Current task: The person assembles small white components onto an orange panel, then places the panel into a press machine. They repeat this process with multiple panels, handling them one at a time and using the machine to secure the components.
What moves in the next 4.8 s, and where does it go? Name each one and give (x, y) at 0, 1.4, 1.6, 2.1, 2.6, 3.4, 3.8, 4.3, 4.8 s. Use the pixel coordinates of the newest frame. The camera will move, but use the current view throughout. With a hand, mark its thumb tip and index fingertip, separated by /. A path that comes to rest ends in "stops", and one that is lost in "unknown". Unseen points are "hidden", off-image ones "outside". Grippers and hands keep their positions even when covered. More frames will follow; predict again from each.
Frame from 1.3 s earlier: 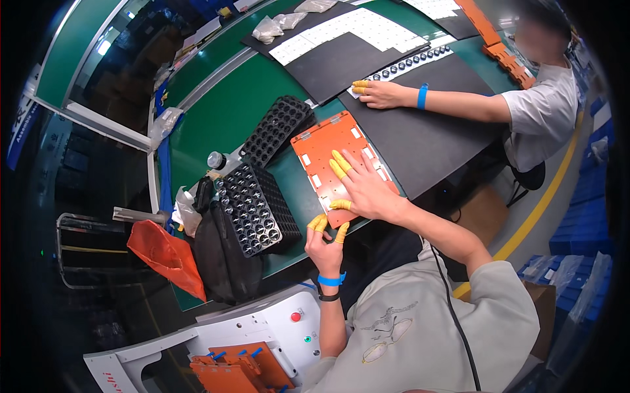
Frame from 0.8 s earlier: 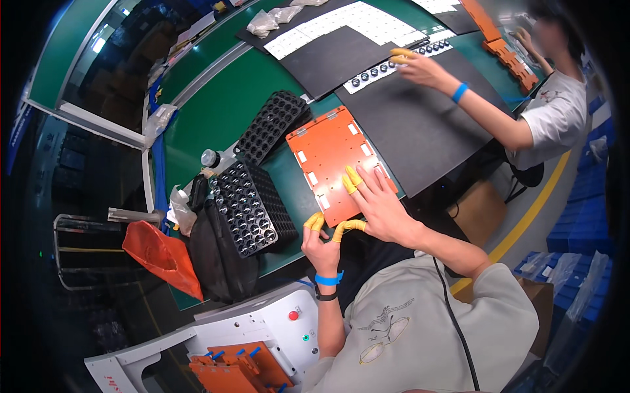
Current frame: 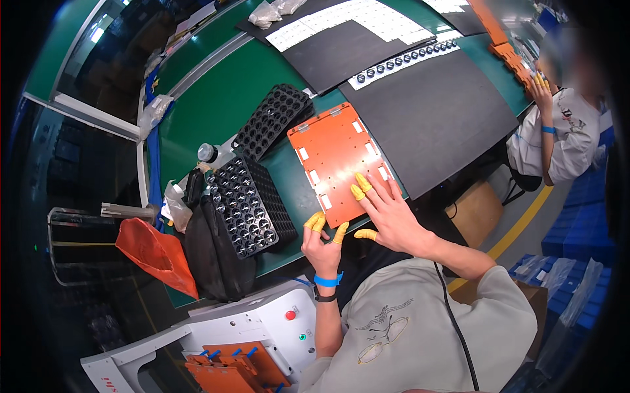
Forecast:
left hand: (346, 224)/(324, 213) (346, 224)/(325, 213) (346, 223)/(324, 213) (345, 223)/(324, 213) (342, 222)/(323, 213) (335, 217)/(315, 211) stops
right hand: (362, 231)/(358, 191) (356, 231)/(355, 187) (355, 228)/(352, 184) (346, 219)/(343, 174) (344, 213)/(339, 173) (330, 211)/(333, 174) (326, 208)/(329, 174) stops

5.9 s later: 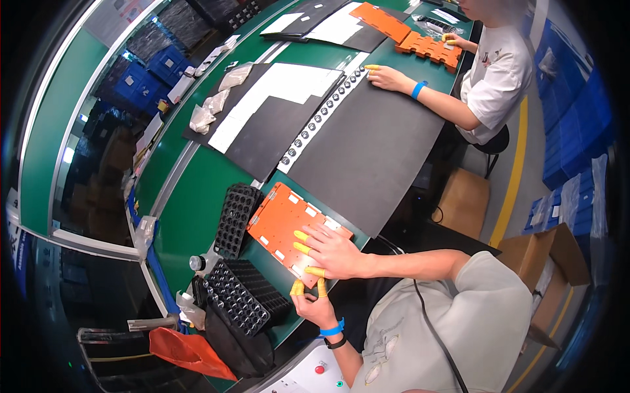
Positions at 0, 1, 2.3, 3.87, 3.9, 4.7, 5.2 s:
left hand: (321, 277)/(303, 278) (321, 276)/(301, 279) (323, 276)/(304, 278) (307, 313)/(305, 305) (309, 313)/(308, 305) (327, 293)/(326, 287) (330, 298)/(330, 295)
right hand: (310, 269)/(300, 244) (310, 268)/(298, 244) (312, 267)/(302, 247) (330, 331)/(286, 314) (331, 331)/(288, 314) (333, 308)/(297, 291) (330, 300)/(307, 291)

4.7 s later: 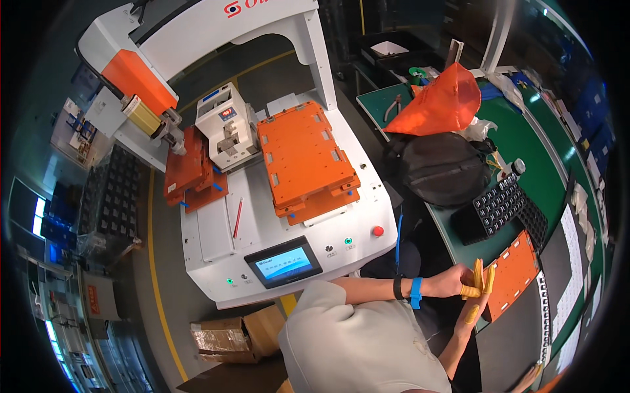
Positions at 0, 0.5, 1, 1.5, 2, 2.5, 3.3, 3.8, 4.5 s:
left hand: (477, 295)/(478, 293) (474, 297)/(471, 294) (477, 294)/(488, 279) (475, 295)/(490, 281) (479, 295)/(482, 288) (478, 296)/(485, 286) (472, 302)/(490, 278) (475, 296)/(488, 282) (463, 285)/(478, 272)
right hand: (479, 304)/(488, 268) (478, 300)/(477, 271) (498, 300)/(506, 286) (496, 290)/(505, 277) (497, 275)/(503, 264) (499, 271)/(505, 259) (507, 280)/(521, 267) (479, 298)/(510, 283) (471, 302)/(501, 294)

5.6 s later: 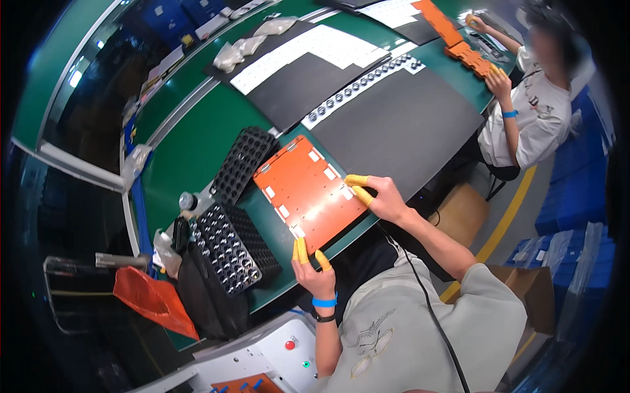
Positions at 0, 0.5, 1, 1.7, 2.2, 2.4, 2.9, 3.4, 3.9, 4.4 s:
square white plate with black lens: (311, 119) (311, 119) (311, 121) (341, 127) (352, 144) (353, 156) (364, 160) (330, 135) (328, 123) (321, 117)
square white plate with black lens: (321, 111) (321, 111) (325, 109) (331, 106) (335, 125) (335, 133) (342, 132) (333, 115) (329, 106) (326, 108)
right hand: (355, 189)/(350, 178) (326, 119)/(321, 107) (313, 123)/(313, 113) (338, 112)/(329, 113) (343, 132)/(332, 133) (340, 138)/(328, 139) (353, 145)/(341, 145) (332, 135)/(337, 126) (330, 124)/(338, 113) (330, 113)/(331, 110)

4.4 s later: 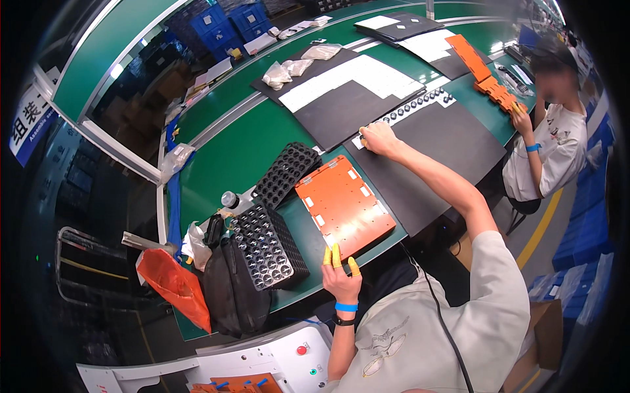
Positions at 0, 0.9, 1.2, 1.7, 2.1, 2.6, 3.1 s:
square white plate with black lens: (359, 141) (377, 153) (380, 201) (384, 238) (382, 241) (367, 217) (369, 158)
left hand: (349, 257)/(336, 245) (350, 262)/(331, 250) (378, 248)/(355, 231) (390, 250)/(370, 232) (390, 252)/(367, 234) (374, 238)/(350, 222) (355, 235)/(340, 225)
right hand: (368, 139)/(369, 136) (366, 141)/(358, 145) (369, 190)/(353, 196) (365, 218)/(348, 221) (369, 216)/(353, 228) (373, 209)/(366, 213) (375, 158)/(372, 153)

